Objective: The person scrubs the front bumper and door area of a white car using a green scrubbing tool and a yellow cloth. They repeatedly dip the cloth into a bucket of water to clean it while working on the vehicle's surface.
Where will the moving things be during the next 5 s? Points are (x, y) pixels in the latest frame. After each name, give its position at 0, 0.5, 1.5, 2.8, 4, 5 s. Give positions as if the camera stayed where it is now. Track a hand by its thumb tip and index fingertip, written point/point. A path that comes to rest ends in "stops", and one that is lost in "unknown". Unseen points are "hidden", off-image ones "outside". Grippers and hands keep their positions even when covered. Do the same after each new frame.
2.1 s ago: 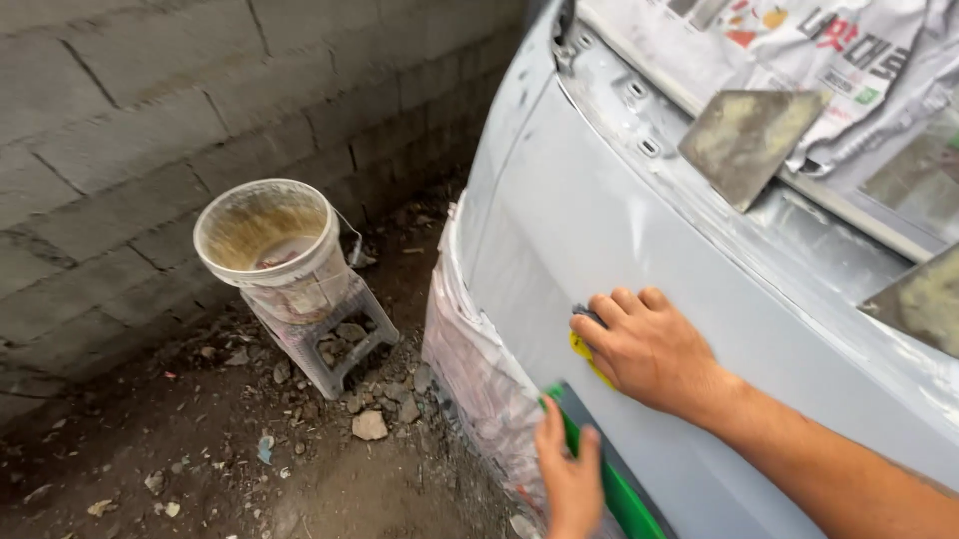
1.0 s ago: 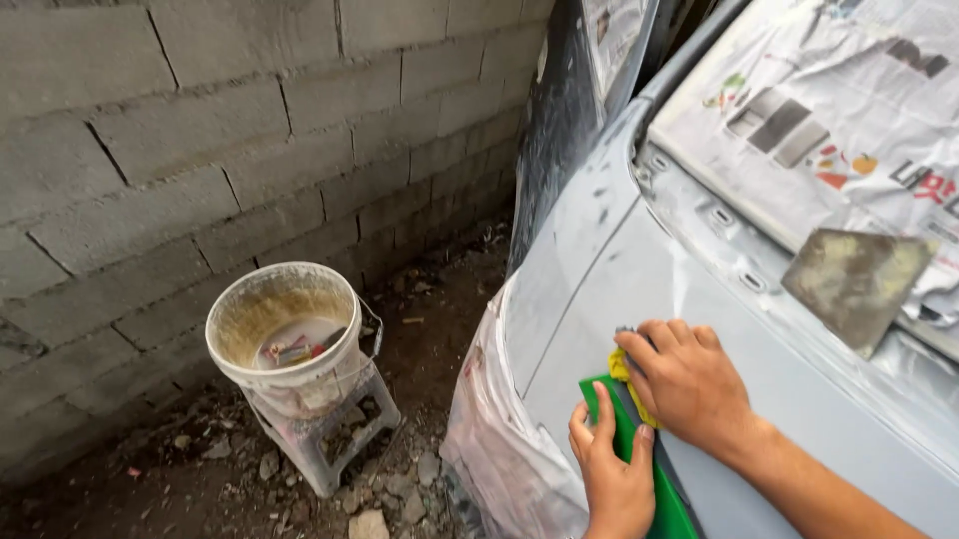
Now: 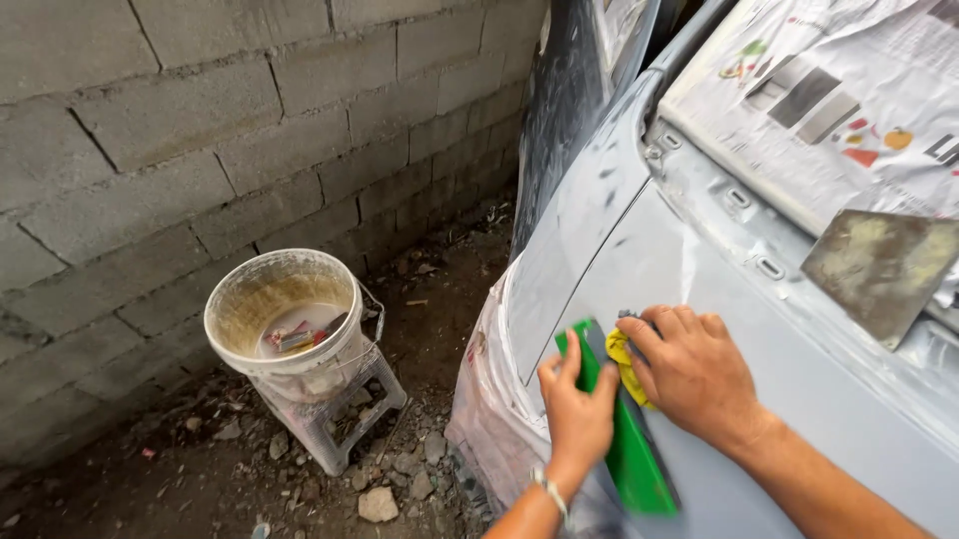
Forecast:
green sanding block with gray sandpaper: (620, 419) (613, 415) (612, 452) (613, 470) (649, 526) outside
yellow and gray cloth: (626, 359) (623, 349) (622, 356) (618, 369) (611, 362) (704, 503)
left hand: (610, 357)/(567, 321) (606, 377)/(561, 344) (600, 409)/(553, 376) (591, 423)/(548, 398) (633, 480)/(579, 439) (659, 524)/(608, 474)
right hand: (636, 355)/(629, 318) (631, 351)/(626, 320) (631, 356)/(621, 327) (619, 366)/(610, 336) (612, 362)/(604, 338) (719, 516)/(705, 479)

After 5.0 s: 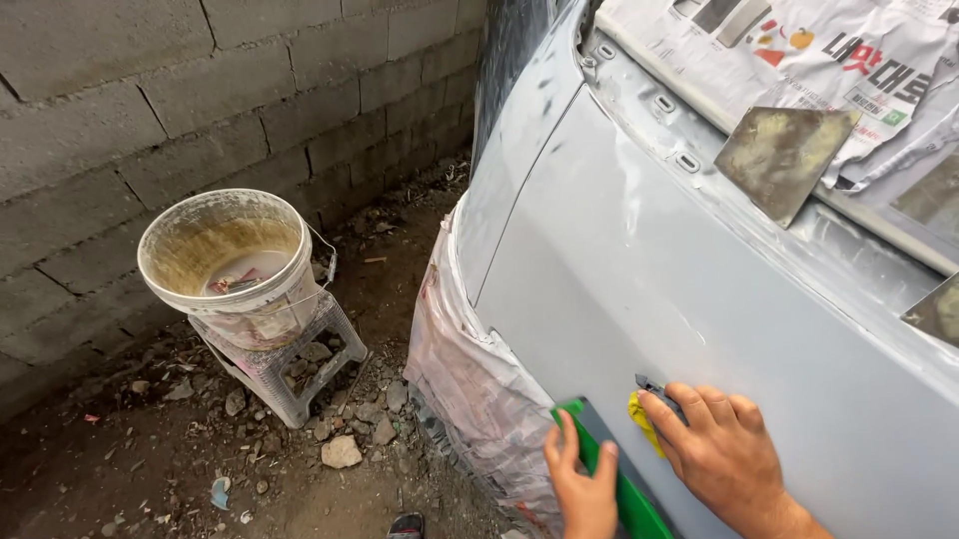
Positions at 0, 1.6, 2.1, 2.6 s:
green sanding block with gray sandpaper: (614, 479) (491, 395) (402, 377) (328, 363)
yellow and gray cloth: (647, 413) (551, 393) (367, 344) (317, 352)
left hand: (611, 444)/(565, 404) (481, 359)/(493, 348) unknown
right hand: (661, 424)/(648, 392) (551, 384)/(548, 363) (374, 345)/(387, 323) (320, 338)/(338, 323)

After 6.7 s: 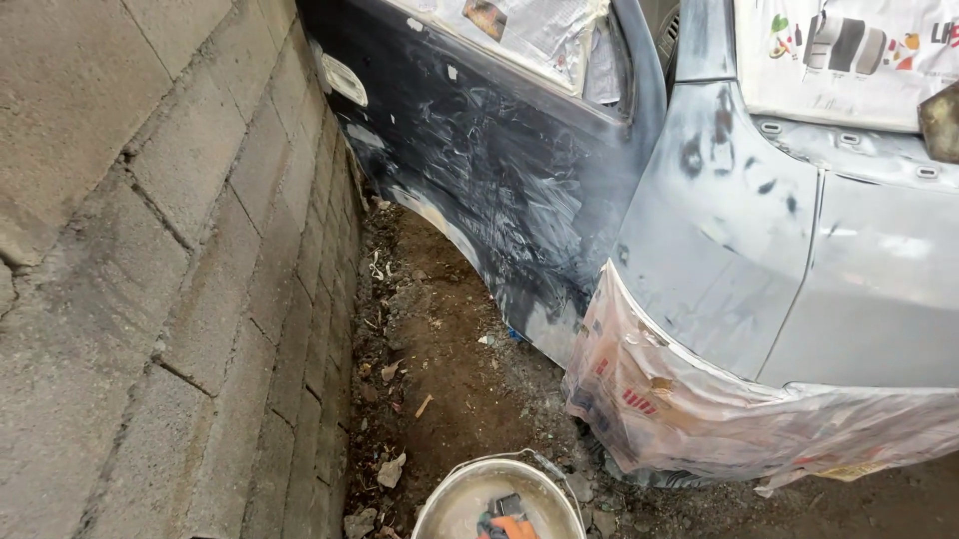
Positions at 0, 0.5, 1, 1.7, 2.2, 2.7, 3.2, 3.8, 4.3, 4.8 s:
green sanding block with gray sandpaper: hidden hidden (558, 504) (670, 251) (648, 237) (645, 236) (652, 219) (649, 225) (641, 218) (626, 252)
yellow and gray cloth: hidden hidden (565, 474) (681, 181) (659, 159) (653, 156) (665, 160) (688, 164) (683, 161) (679, 158)

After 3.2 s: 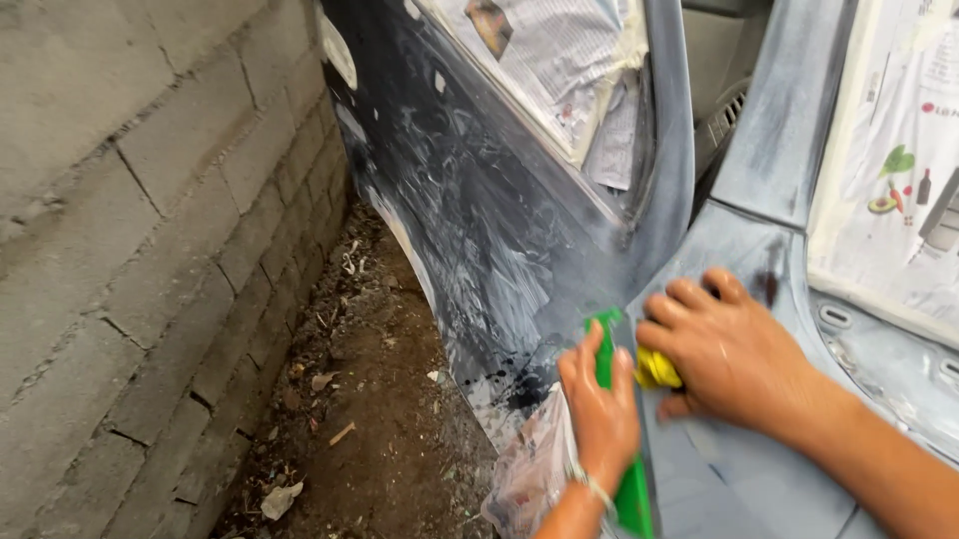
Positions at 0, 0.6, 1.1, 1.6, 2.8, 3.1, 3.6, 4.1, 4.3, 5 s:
green sanding block with gray sandpaper: (625, 425) (617, 432) (612, 416) (590, 436) (604, 476) (640, 493) (599, 476) (616, 490) (604, 489) (603, 477)
yellow and gray cloth: (655, 368) (683, 391) (678, 381) (677, 371) (686, 375) stops
left hand: (617, 350)/(590, 321) (618, 350)/(595, 319) (625, 352)/(598, 322) (598, 375)/(573, 355) (603, 430)/(575, 401) (657, 485)/(620, 437) (599, 417)/(568, 388) (637, 496)/(594, 433) (617, 488)/(595, 420) (607, 433)/(592, 401)
right hand: (671, 415)/(644, 344) (692, 401)/(665, 351) (671, 399)/(658, 355) (677, 389)/(670, 351) (690, 394)/(680, 351) stops

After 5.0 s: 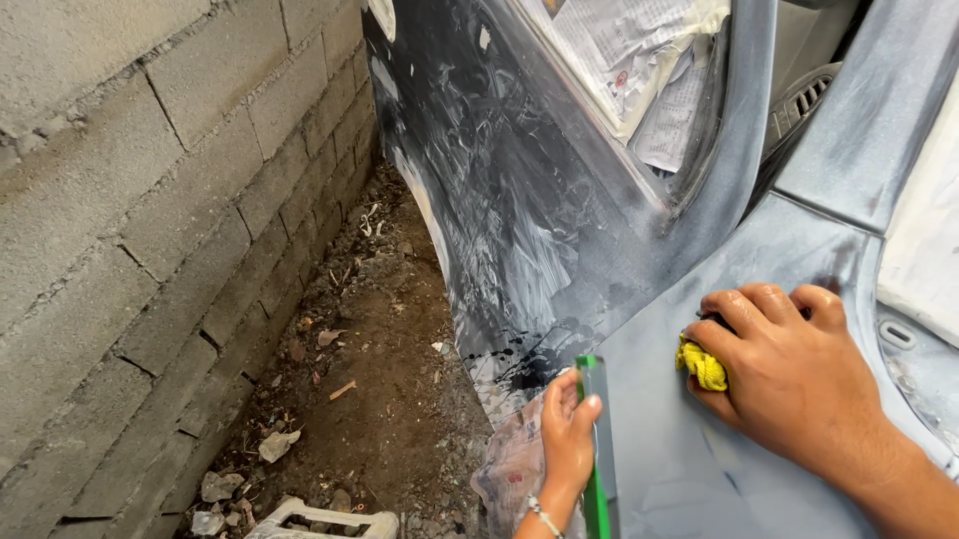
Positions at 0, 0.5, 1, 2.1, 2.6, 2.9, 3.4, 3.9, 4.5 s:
green sanding block with gray sandpaper: (596, 452) (626, 481) (629, 492) (655, 538) (613, 482) (610, 496) (626, 476) (673, 473) (683, 487)
yellow and gray cloth: (701, 362) (706, 363) (706, 364) (714, 383) (697, 363) (699, 371) (693, 373) (705, 367) (705, 350)
left hand: (607, 410)/(594, 378) (658, 507)/(604, 449) (636, 476)/(595, 430) (651, 486)/(599, 436) (620, 445)/(576, 408) (613, 454)/(571, 414) (634, 428)/(589, 386) (683, 429)/(624, 369) (704, 445)/(639, 376)
right hand: (701, 383)/(699, 333) (710, 387)/(704, 333) (709, 381)/(707, 335) (713, 404)/(712, 363) (696, 380)/(690, 339) (697, 387)/(693, 344) (692, 391)/(685, 343) (702, 383)/(705, 348) (698, 369)/(698, 332)

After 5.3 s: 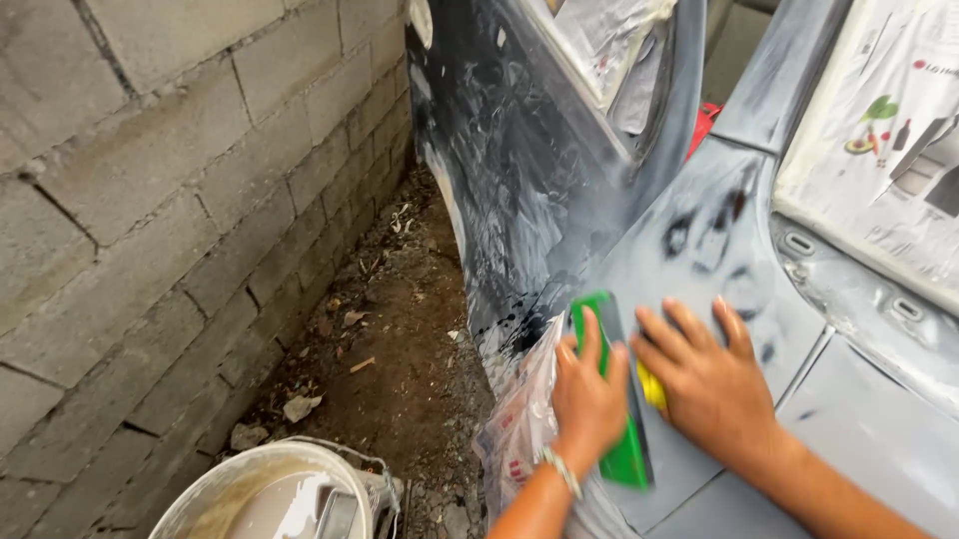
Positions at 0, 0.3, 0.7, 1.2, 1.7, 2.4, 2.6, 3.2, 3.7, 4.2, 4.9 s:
green sanding block with gray sandpaper: (614, 392) (623, 469) (627, 437) (660, 462) (640, 420) (660, 493) (634, 470) (644, 528) outside (651, 535) (623, 488)
yellow and gray cloth: (650, 385) (656, 421) (689, 427) (741, 465) (753, 458) (743, 452) (746, 452) (747, 451) (748, 463) (747, 460) (755, 455)
left hand: (630, 362)/(590, 316) (635, 444)/(589, 399) (643, 402)/(593, 354) (687, 435)/(640, 383) (657, 386)/(605, 346) (664, 453)/(614, 411) (654, 457)/(601, 417) (664, 515)/(616, 462) outside/(607, 487) (653, 516)/(594, 465) (622, 463)/(571, 418)
right hand: (656, 379)/(635, 340) (672, 412)/(643, 378) (698, 436)/(675, 390) (729, 458)/(730, 429) (740, 464)/(741, 433) (734, 457)/(736, 430) (733, 454)/(734, 428) (734, 451)/(738, 425) (733, 460)/(733, 436) (736, 454)/(737, 433) (746, 459)/(748, 435)

